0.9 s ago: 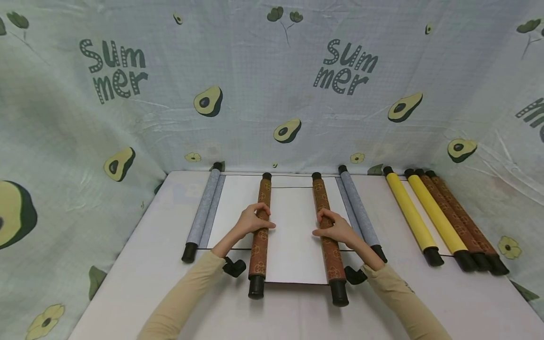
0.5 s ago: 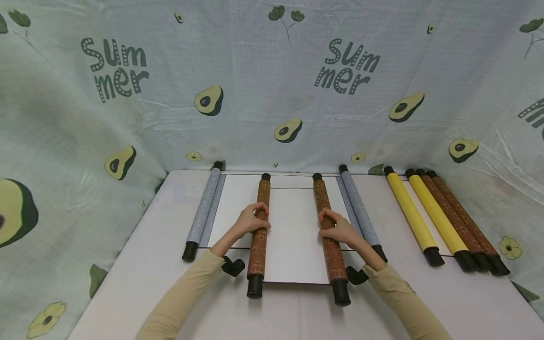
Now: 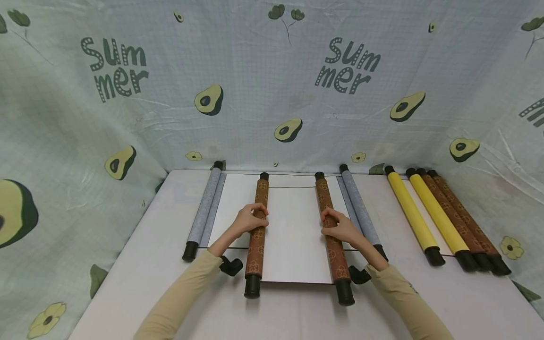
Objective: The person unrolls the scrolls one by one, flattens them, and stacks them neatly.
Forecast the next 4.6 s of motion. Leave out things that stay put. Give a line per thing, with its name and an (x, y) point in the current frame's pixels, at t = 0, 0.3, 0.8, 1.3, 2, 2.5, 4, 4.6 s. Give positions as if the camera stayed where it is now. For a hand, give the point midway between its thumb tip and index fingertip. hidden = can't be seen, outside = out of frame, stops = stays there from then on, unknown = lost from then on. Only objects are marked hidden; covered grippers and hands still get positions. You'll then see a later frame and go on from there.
left hand: (264, 220) (264, 219) (265, 220) (262, 221) (259, 219) (256, 221) (253, 220) (248, 221)
right hand: (317, 225) (319, 226) (320, 227) (322, 226) (323, 227) (326, 228) (333, 229) (338, 229)

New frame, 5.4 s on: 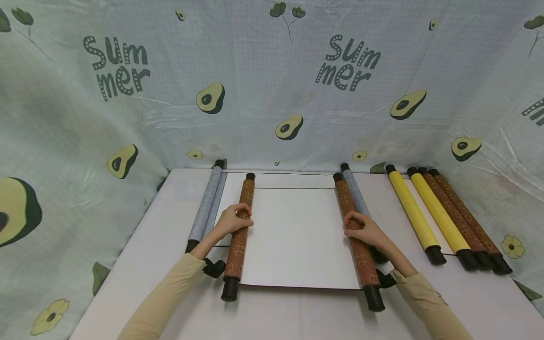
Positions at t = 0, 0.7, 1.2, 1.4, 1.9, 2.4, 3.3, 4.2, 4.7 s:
left hand: (248, 219) (243, 220) (240, 219) (240, 219) (241, 220) (236, 219) (234, 217) (231, 218) (228, 216)
right hand: (340, 228) (344, 229) (346, 228) (346, 228) (347, 230) (351, 228) (354, 228) (360, 230) (362, 228)

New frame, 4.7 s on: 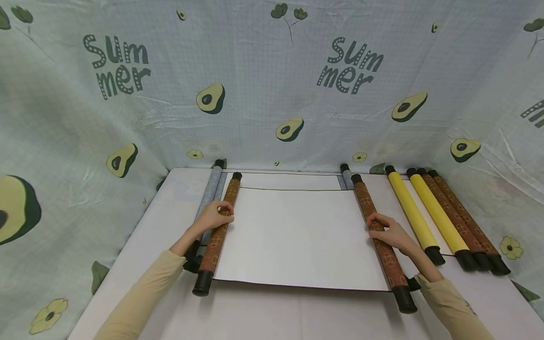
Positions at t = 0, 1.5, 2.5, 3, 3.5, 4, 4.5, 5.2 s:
left hand: (229, 217) (225, 214) (220, 217) (215, 215) (213, 214) (212, 214) (211, 215) (207, 211)
right hand: (363, 229) (370, 228) (371, 232) (376, 232) (379, 232) (382, 233) (383, 236) (387, 232)

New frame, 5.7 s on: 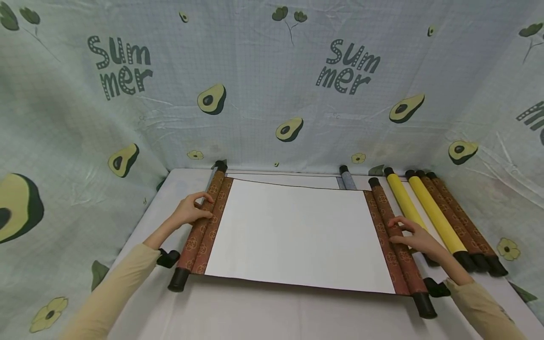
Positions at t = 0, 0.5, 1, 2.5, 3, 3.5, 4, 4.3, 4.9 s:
brown patterned scroll with white paper: (298, 230) (299, 222) (300, 210) stops
left hand: (208, 208) (211, 200) (216, 190) (223, 192) (222, 202) (217, 222) (216, 222) (212, 228) (234, 238)
right hand: (385, 231) (382, 223) (381, 211) (368, 204) (370, 210) (380, 231) (380, 230) (386, 236) (410, 239)

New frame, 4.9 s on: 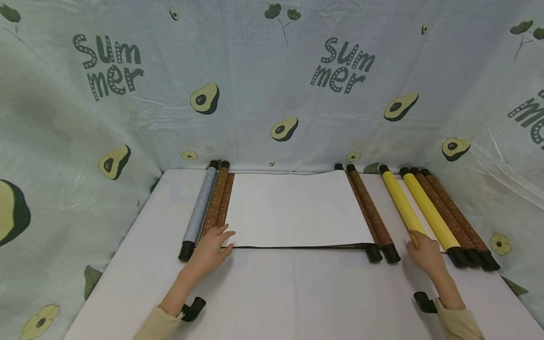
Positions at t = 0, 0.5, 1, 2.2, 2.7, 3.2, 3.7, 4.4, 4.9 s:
yellow scroll with black ends: (418, 212) (422, 211) (423, 211) (421, 212) (413, 208) (380, 209) (337, 218) (304, 232) (296, 231)
left hand: (230, 239) (248, 250) (256, 263) (250, 264) (249, 266) (247, 268) (250, 265) (253, 266) (263, 264)
right hand: (405, 236) (415, 237) (428, 236) (422, 234) (421, 231) (397, 234) (357, 241) (324, 251) (315, 255)

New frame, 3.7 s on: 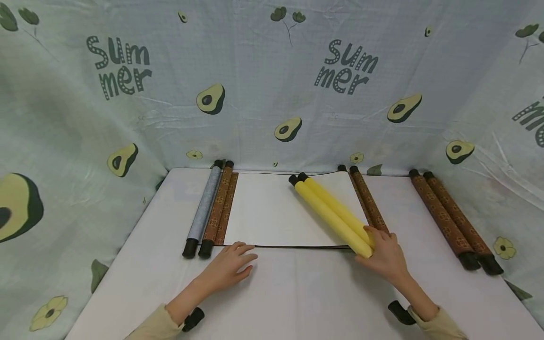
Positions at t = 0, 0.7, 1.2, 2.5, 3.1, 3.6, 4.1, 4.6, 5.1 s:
yellow scroll with black ends: (338, 218) (305, 231) (297, 230) (296, 232) (295, 232) (295, 232) (295, 232) (293, 236) (289, 239)
left hand: (251, 262) (255, 263) (264, 262) (276, 248) (280, 236) (282, 235) (280, 230) (277, 231) (274, 228)
right hand: (358, 241) (325, 250) (316, 254) (306, 259) (306, 257) (307, 237) (302, 225) (297, 231) (295, 232)

